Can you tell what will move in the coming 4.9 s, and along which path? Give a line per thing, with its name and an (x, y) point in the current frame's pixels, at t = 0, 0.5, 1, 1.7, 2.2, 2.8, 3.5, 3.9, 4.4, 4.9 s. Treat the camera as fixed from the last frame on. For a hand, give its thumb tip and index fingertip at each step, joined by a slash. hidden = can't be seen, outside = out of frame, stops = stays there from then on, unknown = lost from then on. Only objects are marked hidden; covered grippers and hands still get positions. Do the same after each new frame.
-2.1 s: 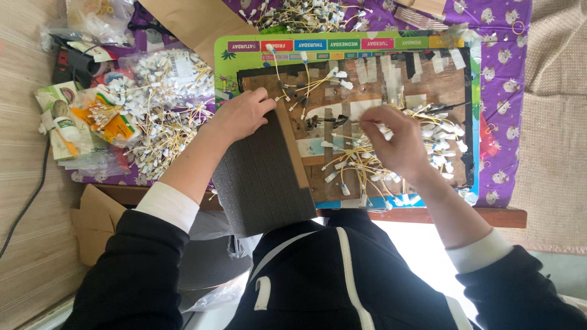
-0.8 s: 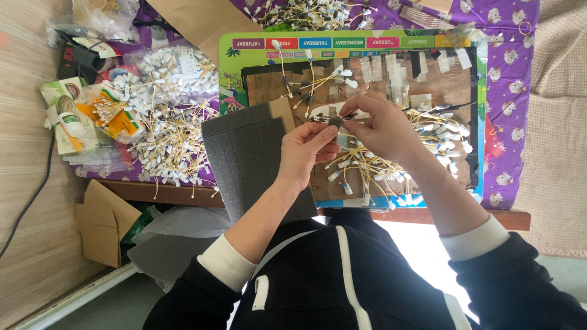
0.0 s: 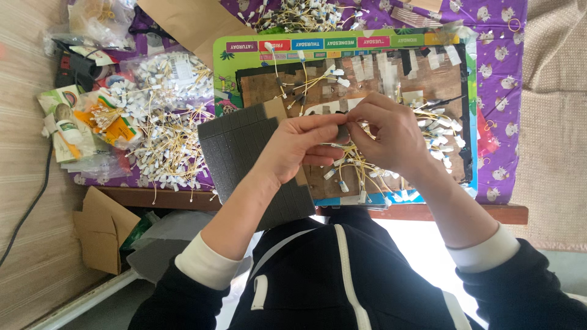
yellow wire with white connectors: (343, 125) (337, 126) (339, 129) (290, 91) stops
small grey foam strip: (341, 133) (335, 121) (338, 130) (277, 93) stops
yellow wire with white connectors: hidden hidden hidden hidden (357, 124) (326, 115) (326, 115) (330, 117) stops
small grey foam strip: hidden hidden hidden hidden (253, 117) (271, 108) (293, 113) (294, 106) (323, 123) (325, 118)
left hand: (331, 126)/(344, 115) (303, 101)/(320, 94) (337, 133)/(341, 101) (260, 108)/(269, 92) (252, 125)/(253, 112) (273, 117)/(259, 116) (302, 117)/(288, 119) (296, 112)/(284, 117) (321, 131)/(317, 137) (325, 121)/(319, 132)
right hand: (351, 122)/(349, 119) (351, 126)/(348, 122) (352, 132)/(352, 131) (354, 136)/(345, 131) (352, 127)/(348, 124) (325, 115)/(323, 114) (325, 119)/(324, 111) (338, 121)/(336, 113) (337, 120)/(333, 104) (337, 123)/(337, 114)

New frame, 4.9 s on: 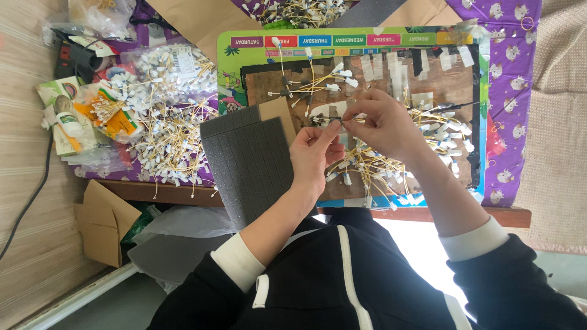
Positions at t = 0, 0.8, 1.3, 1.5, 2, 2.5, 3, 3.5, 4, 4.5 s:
yellow wire with white connectors: (341, 118) (347, 123) (349, 127) (351, 133) (289, 83) hidden hidden hidden hidden hidden
small grey foam strip: (335, 121) (345, 123) (347, 126) (349, 133) (279, 82) hidden hidden hidden hidden hidden
yellow wire with white connectors: hidden hidden hidden hidden hidden (356, 132) (332, 118) (335, 118) (340, 118) (341, 118)
small grey foam strip: hidden hidden hidden hidden hidden hidden (287, 123) (300, 117) (296, 115) (335, 126)
left hand: (335, 125)/(327, 135) (344, 134)/(341, 108) (334, 123)/(338, 93) (351, 142)/(353, 108) (286, 89)/(285, 70) (273, 143)/(274, 126) (291, 128)/(281, 121) (304, 124)/(300, 115) (302, 124)/(295, 121) (332, 133)/(331, 132)
right hand: (347, 127)/(347, 117) (359, 126)/(360, 124) (362, 132)/(364, 131) (363, 134)/(359, 136) (370, 150)/(370, 150) (356, 136)/(356, 132) (330, 121)/(331, 119) (331, 122)/(333, 121) (346, 121)/(340, 111) (347, 124)/(345, 110)

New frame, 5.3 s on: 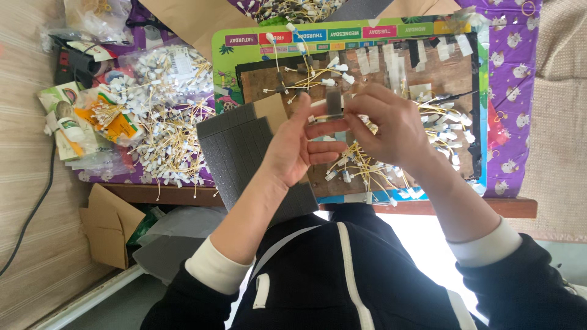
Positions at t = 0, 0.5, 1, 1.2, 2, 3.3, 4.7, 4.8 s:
yellow wire with white connectors: (336, 115) (339, 117) (348, 126) (345, 129) (273, 64) (273, 64) hidden hidden
small grey foam strip: (334, 103) (335, 115) (345, 126) (345, 126) hidden hidden hidden hidden
yellow wire with white connectors: hidden hidden hidden hidden (378, 134) (336, 113) (348, 115) (348, 122)
small grey foam strip: hidden hidden hidden hidden hidden (329, 122) (345, 125) (346, 125)
left hand: (302, 98)/(336, 112) (330, 112)/(332, 99) (349, 140)/(345, 85) (350, 135)/(354, 102) (273, 153)/(280, 130) (322, 133)/(323, 127) (328, 116)/(342, 113) (343, 131)/(342, 114)
right hand: (350, 114)/(348, 109) (354, 120)/(354, 118) (357, 123)/(354, 128) (359, 124)/(355, 133) (376, 136)/(374, 134) (344, 122)/(339, 96) (358, 119)/(357, 115) (358, 121)/(359, 117)

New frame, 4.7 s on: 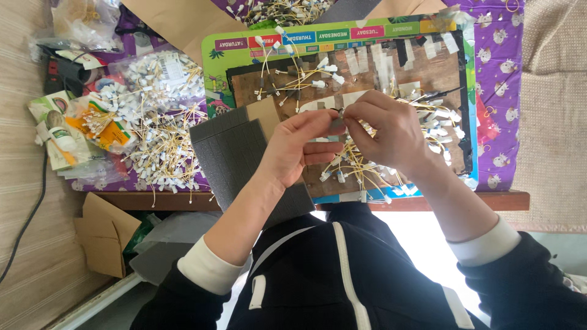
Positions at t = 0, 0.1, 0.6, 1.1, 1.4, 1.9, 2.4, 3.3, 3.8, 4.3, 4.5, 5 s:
yellow wire with white connectors: (339, 115) (340, 122) (343, 124) (273, 86) (281, 94) hidden hidden hidden hidden hidden hidden hidden
small grey foam strip: (337, 125) (338, 125) (339, 123) (289, 105) (266, 97) hidden hidden hidden hidden hidden hidden hidden
yellow wire with white connectors: hidden hidden hidden hidden hidden (380, 111) (331, 116) (322, 114) (327, 115) (330, 119) (338, 124) (335, 132)
small grey foam strip: hidden hidden hidden hidden hidden hidden hidden (322, 123) (322, 117) (325, 109) (334, 118) (332, 125)
left hand: (320, 117)/(334, 113) (336, 131)/(334, 114) (319, 120)/(325, 98) (281, 81)/(278, 71) (268, 105)/(269, 90) (278, 173)/(284, 157) (285, 176)/(273, 163) (322, 135)/(317, 134) (322, 123)/(319, 129) (293, 108)/(326, 119) (312, 118)/(334, 119) (299, 108)/(317, 97)
right hand: (349, 119)/(348, 115) (350, 120)/(351, 117) (357, 127)/(357, 124) (391, 98)/(390, 92) (388, 123)/(383, 115) (381, 124)/(379, 121) (341, 121)/(332, 112) (332, 122)/(323, 91) (332, 124)/(331, 111) (342, 118)/(340, 114) (347, 126)/(343, 122) (349, 131)/(348, 125)

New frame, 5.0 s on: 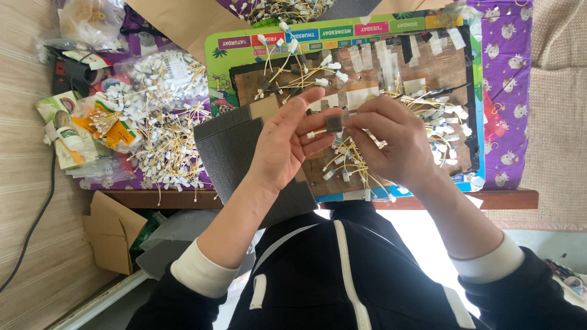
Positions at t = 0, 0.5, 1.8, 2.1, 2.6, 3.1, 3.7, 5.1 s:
yellow wire with white connectors: hidden hidden (352, 121) (336, 120) (327, 97) (331, 107) (329, 111) (330, 113)
small grey foam strip: hidden hidden hidden (243, 127) (243, 123) (287, 96) (292, 94) (326, 116)
left hand: (301, 105)/(319, 94) (339, 139)/(342, 112) (244, 126)/(246, 109) (244, 129)/(237, 120) (253, 125)/(234, 115) (294, 112)/(280, 104) (303, 112)/(285, 99) (323, 116)/(325, 131)
right hand: (351, 128)/(350, 122) (351, 130)/(350, 133) (366, 141)/(359, 121) (346, 121)/(341, 116) (343, 98)/(343, 94) (351, 107)/(342, 94) (339, 115)/(329, 104) (342, 119)/(340, 113)

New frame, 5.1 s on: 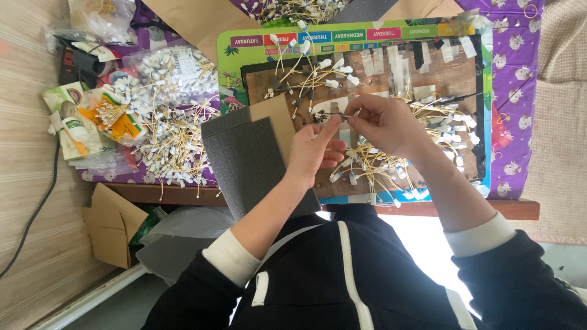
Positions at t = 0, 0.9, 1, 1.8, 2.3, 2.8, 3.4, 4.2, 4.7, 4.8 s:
yellow wire with white connectors: (341, 116) (353, 122) (354, 129) (286, 65) hidden hidden hidden hidden hidden hidden
small grey foam strip: (338, 118) (351, 118) (351, 123) hidden hidden hidden hidden hidden hidden hidden
yellow wire with white connectors: hidden hidden hidden hidden (360, 146) (338, 113) (334, 115) (338, 116) stops
small grey foam strip: hidden hidden hidden hidden hidden hidden (237, 127) (336, 121) stops
left hand: (335, 118)/(334, 134) (340, 118)/(338, 93) (322, 103)/(338, 89) (283, 65)/(276, 46) (243, 130)/(251, 108) (247, 132)/(243, 119) (247, 130)/(234, 121) (335, 128)/(332, 132) (334, 119)/(331, 130) (331, 122)/(328, 131)
right hand: (354, 122)/(351, 116) (368, 129)/(368, 127) (369, 133)/(369, 129) (379, 139)/(373, 137) (363, 146)/(359, 142) (343, 113)/(344, 108) (334, 114)/(335, 111) (346, 122)/(343, 106) (346, 121)/(347, 113) (347, 118)/(348, 112)

